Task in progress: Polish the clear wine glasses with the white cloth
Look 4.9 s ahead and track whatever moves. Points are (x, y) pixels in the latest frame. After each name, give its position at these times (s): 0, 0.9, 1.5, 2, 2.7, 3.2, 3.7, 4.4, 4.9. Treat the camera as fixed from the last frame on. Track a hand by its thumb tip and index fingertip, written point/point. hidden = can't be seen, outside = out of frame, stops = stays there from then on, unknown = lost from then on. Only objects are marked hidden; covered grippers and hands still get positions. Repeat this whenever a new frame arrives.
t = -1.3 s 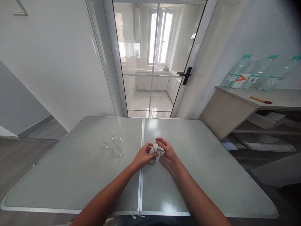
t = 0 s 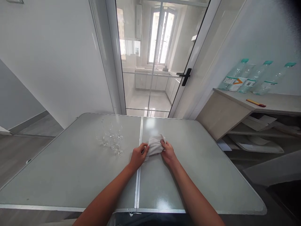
white cloth: (155, 146) (161, 140) (159, 141) (160, 141) (150, 146) (149, 148) (150, 149) (155, 145) (158, 147)
clear wine glass: (117, 145) hidden hidden (120, 144) (137, 152) (143, 149) (144, 149) (146, 149) (150, 152)
left hand: (149, 147)/(149, 149) (127, 148)/(128, 145) (121, 143)/(123, 141) (126, 142)/(129, 140) (141, 151)/(145, 153) (148, 150)/(140, 140) (144, 146)/(145, 140) (147, 152)/(148, 141) (153, 155)/(153, 145)
right hand: (161, 140)/(159, 139) (166, 139)/(164, 136) (165, 140)/(165, 138) (165, 140)/(164, 138) (148, 151)/(147, 147) (146, 153)/(147, 153) (145, 152)/(144, 149) (153, 152)/(155, 145) (159, 147)/(157, 142)

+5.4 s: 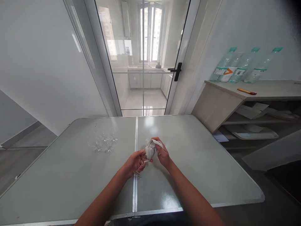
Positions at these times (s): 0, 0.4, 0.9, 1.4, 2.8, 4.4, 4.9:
white cloth: (152, 148) (149, 148) (152, 148) (151, 149) (158, 133) (150, 145) (156, 136)
clear wine glass: (146, 156) (145, 152) (145, 152) (146, 153) (151, 140) hidden (150, 140)
left hand: (145, 151)/(149, 158) (146, 157)/(145, 145) (149, 155)/(148, 147) (148, 157)/(147, 147) (147, 145)/(146, 147) (147, 152)/(147, 153) (148, 147)/(148, 147)
right hand: (156, 143)/(151, 143) (151, 144)/(147, 140) (152, 148)/(148, 142) (153, 147)/(147, 145) (158, 137)/(154, 135) (150, 150)/(144, 143) (161, 133)/(156, 131)

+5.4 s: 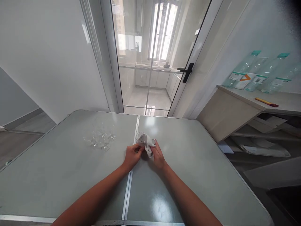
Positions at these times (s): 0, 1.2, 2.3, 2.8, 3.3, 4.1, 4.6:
white cloth: (148, 143) (145, 146) (145, 147) (153, 142) (154, 140) (155, 145) (147, 152)
clear wine glass: (142, 141) (140, 141) (141, 140) (140, 141) (138, 136) (139, 138) (144, 145)
left hand: (144, 147)/(145, 148) (140, 142)/(142, 137) (138, 142)/(140, 137) (134, 140)/(138, 135) (135, 140)/(136, 133) (136, 141)/(137, 134) (144, 151)/(145, 140)
right hand: (152, 143)/(148, 144) (147, 152)/(145, 152) (143, 153)/(147, 154) (158, 140)/(156, 135) (155, 139)/(154, 140) (162, 142)/(160, 148) (147, 148)/(146, 150)

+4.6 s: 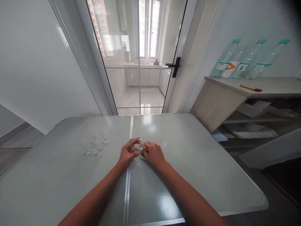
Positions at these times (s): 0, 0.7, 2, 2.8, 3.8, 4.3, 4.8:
white cloth: (142, 153) (159, 150) (160, 150) (156, 176) (151, 168) (154, 134) (143, 148)
clear wine glass: (138, 147) (163, 133) (164, 132) (161, 134) stops
clear wine glass: (106, 137) (106, 137) (105, 138) (140, 151) (126, 145) (139, 147) (140, 153)
left hand: (139, 153)/(139, 141) (126, 139)/(125, 141) (113, 137)/(107, 133) (138, 159)/(139, 158) (131, 145)/(126, 137) (140, 152)/(137, 142) (142, 158)/(141, 146)
right hand: (144, 149)/(143, 150) (160, 137)/(159, 136) (162, 138)/(164, 138) (138, 155)/(139, 147) (149, 148)/(147, 151) (164, 133)/(162, 141) (145, 150)/(142, 142)

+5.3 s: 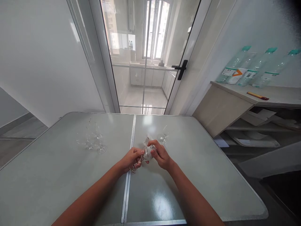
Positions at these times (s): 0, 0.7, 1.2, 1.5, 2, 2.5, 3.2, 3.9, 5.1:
left hand: (144, 150)/(147, 162) (145, 149)/(146, 161) (144, 150)/(146, 159) (142, 151)/(144, 164) (147, 155)/(147, 152) (148, 154)/(148, 159) (146, 154)/(148, 158) (143, 152)/(145, 164) (144, 151)/(146, 161)
right hand: (151, 151)/(147, 149) (151, 143)/(147, 144) (150, 144)/(147, 146) (150, 150)/(148, 151) (150, 141)/(147, 143) (150, 142)/(149, 145) (153, 144)/(150, 147) (156, 143)/(153, 147) (155, 140)/(152, 144)

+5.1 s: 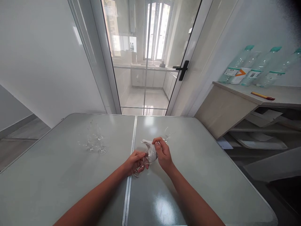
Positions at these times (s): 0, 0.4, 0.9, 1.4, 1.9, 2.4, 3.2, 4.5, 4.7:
white cloth: (151, 151) (151, 151) (152, 150) (151, 145) (160, 140) (150, 144) (151, 147) stops
clear wine glass: (145, 158) (145, 158) (147, 154) (145, 157) (143, 146) (145, 148) (146, 150) (149, 150) (149, 149)
left hand: (145, 153)/(147, 164) (145, 155)/(148, 163) (150, 160)/(150, 152) (146, 154)/(148, 162) (143, 149)/(144, 140) (144, 152)/(143, 153) (144, 152)/(145, 156) (148, 156)/(147, 161) (145, 152)/(142, 159)
right hand: (156, 142)/(153, 146) (157, 142)/(154, 145) (156, 140)/(150, 143) (153, 148)/(150, 148) (164, 136)/(163, 136) (152, 143)/(148, 136) (155, 142)/(144, 144) (149, 155)/(151, 141) (149, 152)/(152, 141)

